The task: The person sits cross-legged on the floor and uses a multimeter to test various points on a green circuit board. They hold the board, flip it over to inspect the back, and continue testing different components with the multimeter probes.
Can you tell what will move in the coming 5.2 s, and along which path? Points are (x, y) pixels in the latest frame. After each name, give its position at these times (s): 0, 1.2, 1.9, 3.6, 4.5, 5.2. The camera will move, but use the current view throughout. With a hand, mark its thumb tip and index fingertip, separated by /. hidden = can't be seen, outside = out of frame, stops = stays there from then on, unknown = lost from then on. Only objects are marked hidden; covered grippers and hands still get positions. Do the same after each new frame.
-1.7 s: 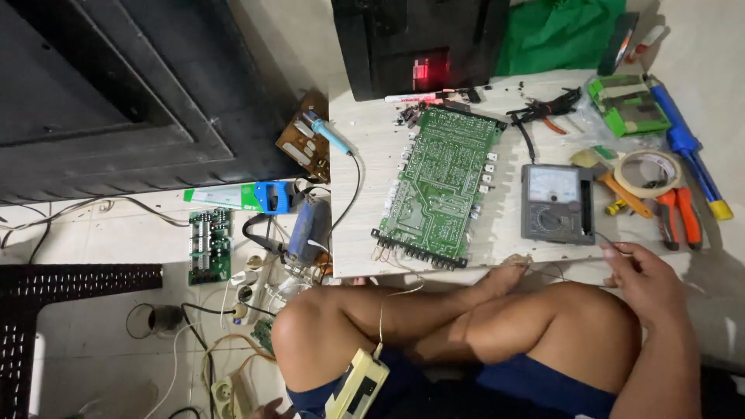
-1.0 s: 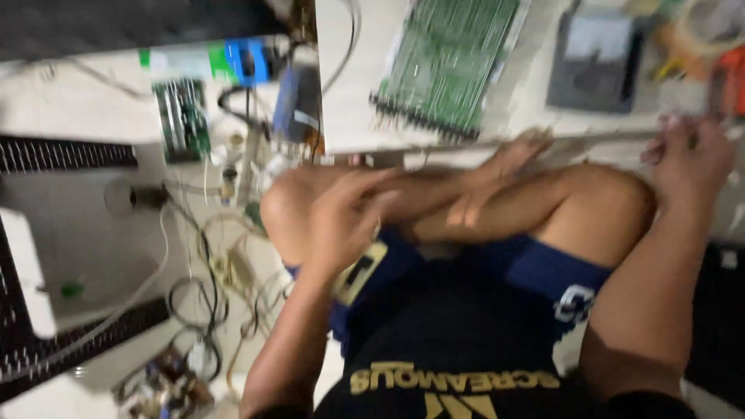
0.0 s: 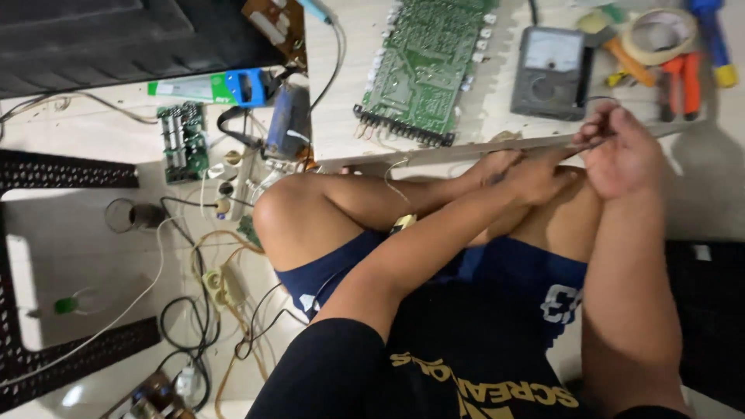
red test probe with blue lead: hidden hidden (657, 94) (576, 237) (267, 196) (446, 274)
black test probe with lead: (588, 144) (596, 139) (615, 136) (642, 267) hidden hidden
left hand: (574, 173)/(584, 144) (507, 173)/(517, 161) (534, 172)/(541, 150) (530, 201)/(558, 176) (276, 178)/(278, 173) (443, 274)/(445, 268)
right hand: (617, 111)/(604, 108) (600, 120)/(596, 125) (628, 117)/(626, 118) (609, 247)/(586, 231) unknown

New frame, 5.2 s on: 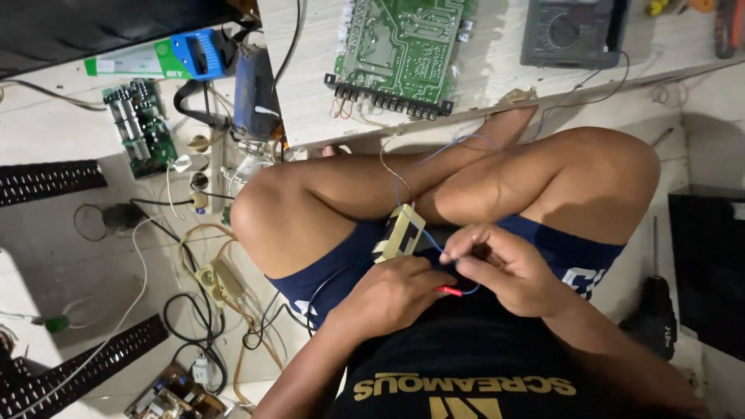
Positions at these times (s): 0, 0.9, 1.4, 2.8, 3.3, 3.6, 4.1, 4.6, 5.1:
red test probe with blue lead: (448, 291) (429, 250) (449, 263) (523, 207) (482, 220) (511, 191) (515, 195) (512, 194) (540, 181)
black test probe with lead: hidden hidden (503, 216) (491, 196) (418, 164) (408, 191) (432, 259) (443, 262) (429, 201)
left hand: (445, 289)/(447, 280) (409, 244)/(435, 227) (453, 271)/(466, 266) (519, 193)/(524, 182) (433, 162)/(435, 162) (427, 196)/(425, 199) (475, 276)/(448, 272) (474, 264)/(452, 261) (443, 195)/(446, 187)
right hand: (463, 265)/(450, 250) (549, 212)/(537, 191) (560, 202)/(541, 193) (549, 182)/(550, 197) (636, 154)/(629, 155) (709, 149)/(678, 146) outside/(687, 138) outside/(708, 172) outside

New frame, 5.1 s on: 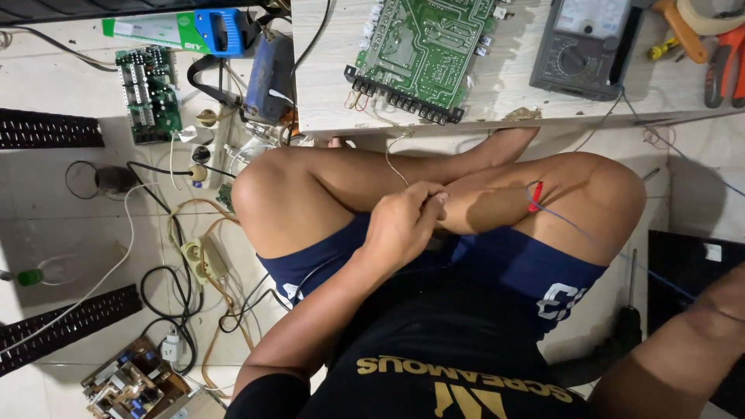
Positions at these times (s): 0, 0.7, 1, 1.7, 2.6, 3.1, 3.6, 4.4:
red test probe with blue lead: (536, 198) (506, 191) (422, 193) (429, 203) (449, 242) (442, 233) (510, 234) (477, 277)
black test probe with lead: (428, 203) (468, 236) (441, 224) hidden (437, 248) (414, 239) (410, 232) (478, 244)
left hand: (443, 199)/(447, 192) (490, 239)/(485, 228) (465, 217)/(451, 214) (477, 250)/(480, 243) (460, 253)/(459, 239) (425, 235)/(431, 226) (434, 237)/(432, 210) (493, 280)/(518, 267)
right hand: outside (737, 237)/outside (731, 232)/(716, 217) (476, 275)/(487, 212) (496, 249)/(487, 231) (528, 249)/(528, 241) (578, 273)/(565, 260) (482, 251)/(469, 223)

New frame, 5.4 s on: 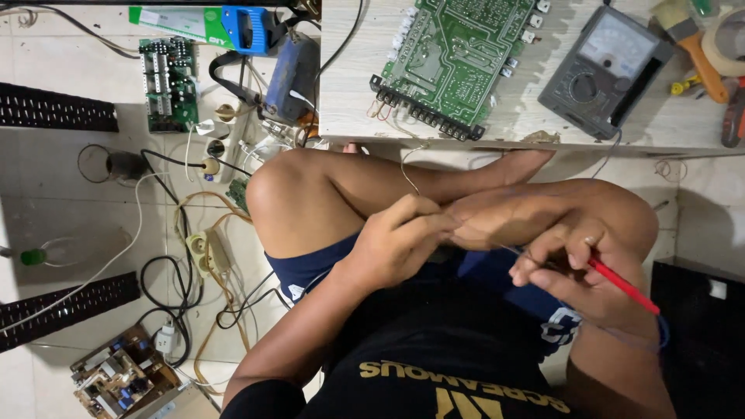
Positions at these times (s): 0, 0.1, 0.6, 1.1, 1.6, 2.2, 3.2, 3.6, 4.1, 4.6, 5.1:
large green circuit board: (463, 49) (463, 49) (463, 49) (463, 49) outside (491, 14) (486, 30) (492, 30) (487, 32) stops
red test probe with blue lead: (622, 285) (615, 285) (539, 291) (543, 128) (540, 147) (564, 153) (679, 137) (677, 120) (568, 125) (564, 119) (576, 115)
black test probe with lead: (530, 256) (545, 246) (470, 224) (346, 86) (356, 69) (379, 86) (360, 100) (363, 91) (386, 59) stops
left hand: (443, 232)/(456, 223) (441, 247)/(456, 234) (472, 229)/(486, 199) (365, 67)/(362, 58) (370, 98)/(379, 80) (400, 109)/(397, 99) (385, 110)/(378, 99) (390, 94)/(383, 89) (405, 71)/(400, 64) stops
right hand: (538, 278)/(579, 270) (542, 258)/(580, 268) (522, 256)/(490, 263) (509, 112)/(525, 108) (500, 134)/(522, 136) (522, 151)/(550, 141) (645, 100)/(626, 90) (673, 63)/(667, 76) (530, 109)/(542, 103) (525, 103)/(544, 95) (555, 81)/(546, 91)

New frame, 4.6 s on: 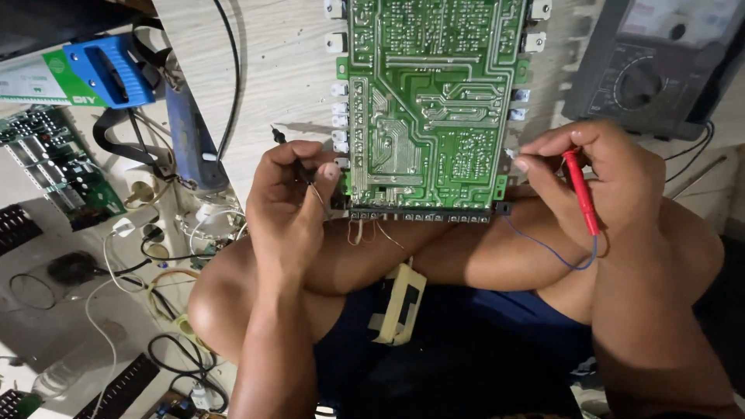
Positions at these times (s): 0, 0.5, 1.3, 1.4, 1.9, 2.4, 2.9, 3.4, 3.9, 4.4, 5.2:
large green circuit board: (433, 76) (427, 86) (428, 97) (428, 97) (428, 97) (428, 97) (434, 79) (441, 98) (389, 121) (327, 64) (389, 68)
red test probe with blue lead: (581, 192) (604, 236) (626, 214) (621, 211) (597, 349) (555, 301) (685, 229) (691, 213) (678, 96) outside (684, 79)
black test probe with lead: (293, 158) (291, 162) (278, 202) (295, 254) (371, 305) (524, 269) (702, 227) (705, 210) (600, 94) (635, 76) (693, 46)
left hand: (328, 169)/(315, 151) (325, 172)/(313, 155) (268, 244)/(306, 209) (306, 297)/(330, 256) (397, 300)/(393, 288) (449, 302)/(431, 285) (479, 265)/(466, 227) (469, 271)/(479, 265) (335, 370)/(290, 355) (145, 371)/(105, 325) (98, 151)/(121, 104)
right hand: (517, 160)/(545, 150) (563, 180)/(548, 171) (575, 150)/(568, 158) (578, 169)/(563, 163) (568, 294)/(548, 266) (513, 267)/(496, 254) (674, 176)/(616, 161) (691, 161)/(634, 150) (638, 57)/outside outside (627, 49)/(634, 24)

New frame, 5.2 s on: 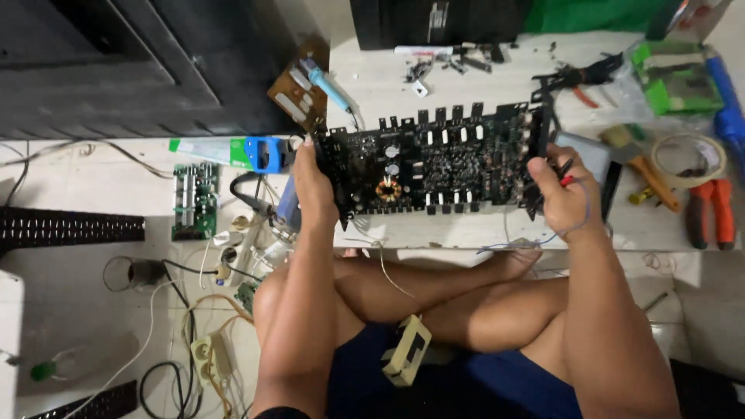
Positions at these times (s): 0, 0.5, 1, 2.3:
black test probe with lead: (566, 166) (556, 168) (551, 175) (552, 176)
left hand: (309, 146)/(309, 143) (302, 152)/(315, 147) (431, 136)/(416, 110) (445, 137)/(409, 108)
right hand: (536, 161)/(543, 159) (530, 163)/(534, 188) (527, 169)/(529, 151) (524, 171)/(528, 139)

